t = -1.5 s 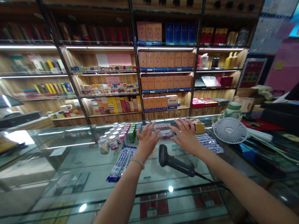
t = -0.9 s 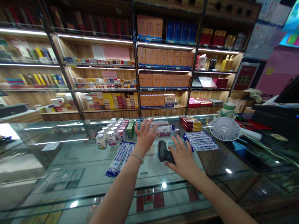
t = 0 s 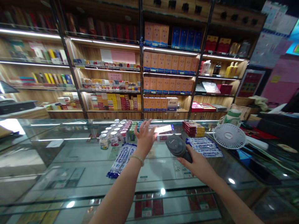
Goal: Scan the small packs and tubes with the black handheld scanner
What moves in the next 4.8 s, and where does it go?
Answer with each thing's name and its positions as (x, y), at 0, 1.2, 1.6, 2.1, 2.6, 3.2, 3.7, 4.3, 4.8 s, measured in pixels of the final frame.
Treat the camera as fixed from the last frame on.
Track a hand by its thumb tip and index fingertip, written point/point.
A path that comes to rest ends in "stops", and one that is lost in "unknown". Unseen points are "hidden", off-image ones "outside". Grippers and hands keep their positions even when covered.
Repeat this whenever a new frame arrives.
black handheld barcode scanner: (180, 150) (170, 155) (169, 158) (169, 158) (176, 158) stops
long blue and white candy pack: (163, 129) (162, 128) (162, 128) (163, 129) (163, 129) (165, 131) (167, 133) stops
left hand: (157, 134)/(156, 129) (158, 133)/(157, 129) (158, 134)/(157, 129) (158, 134)/(157, 129) (158, 135)/(158, 130) (159, 135)/(159, 130) (163, 135)/(161, 134) (161, 136)/(162, 129) (160, 135)/(160, 130)
right hand: (177, 158)/(179, 152) (168, 161)/(172, 152) (166, 165)/(171, 155) (167, 165)/(169, 155) (174, 142)/(174, 136) (173, 135)/(172, 130) (175, 132)/(175, 131) (177, 132)/(176, 133) (175, 135)/(177, 128)

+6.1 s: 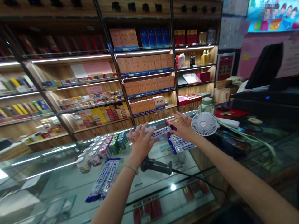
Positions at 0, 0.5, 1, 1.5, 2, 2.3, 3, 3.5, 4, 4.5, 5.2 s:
long blue and white candy pack: (160, 132) (183, 132) (184, 133) (183, 133) (183, 132) (179, 138) stops
left hand: (153, 138)/(154, 132) (175, 139)/(175, 134) (178, 143)/(179, 139) (177, 143)/(179, 140) (178, 142)/(179, 138) (180, 142)/(179, 132) (162, 143)/(161, 134) (140, 152)/(138, 143) (113, 164)/(111, 155) (93, 182)/(91, 173) (103, 194)/(98, 192)
right hand: (171, 131)/(170, 125) (193, 132)/(192, 127) (195, 138)/(194, 133) (195, 137)/(193, 134) (194, 137)/(192, 132) (192, 136)/(189, 128) (175, 138)/(171, 130) (155, 145)/(150, 137) (133, 154)/(128, 146) (113, 167)/(107, 159) (113, 169)/(107, 171)

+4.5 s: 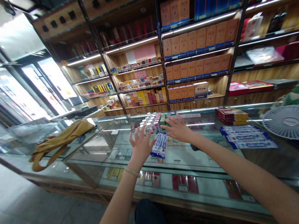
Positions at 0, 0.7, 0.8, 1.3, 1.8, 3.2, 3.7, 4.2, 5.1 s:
long blue and white candy pack: (157, 140) (157, 140) (158, 144) (157, 139) (164, 130) (195, 119) stops
left hand: (154, 139)/(152, 133) (159, 149)/(155, 147) (159, 149)/(154, 148) (155, 147)/(154, 147) (158, 135)/(157, 136) (187, 121)/(186, 119) (191, 122)/(190, 118) (190, 121)/(189, 118) (191, 123)/(190, 115)
right hand: (166, 134)/(162, 127) (162, 136)/(158, 136) (162, 136)/(159, 137) (162, 132)/(161, 132) (174, 126)/(173, 124) (207, 116)/(206, 118) (206, 118)/(205, 119) (203, 123)/(205, 116) (205, 119)/(205, 118)

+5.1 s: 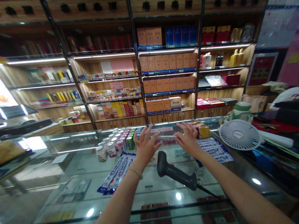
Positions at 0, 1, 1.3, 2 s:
right hand: (175, 138)/(175, 137) (173, 141)/(174, 136) (173, 141)/(174, 136) (166, 171)/(169, 152)

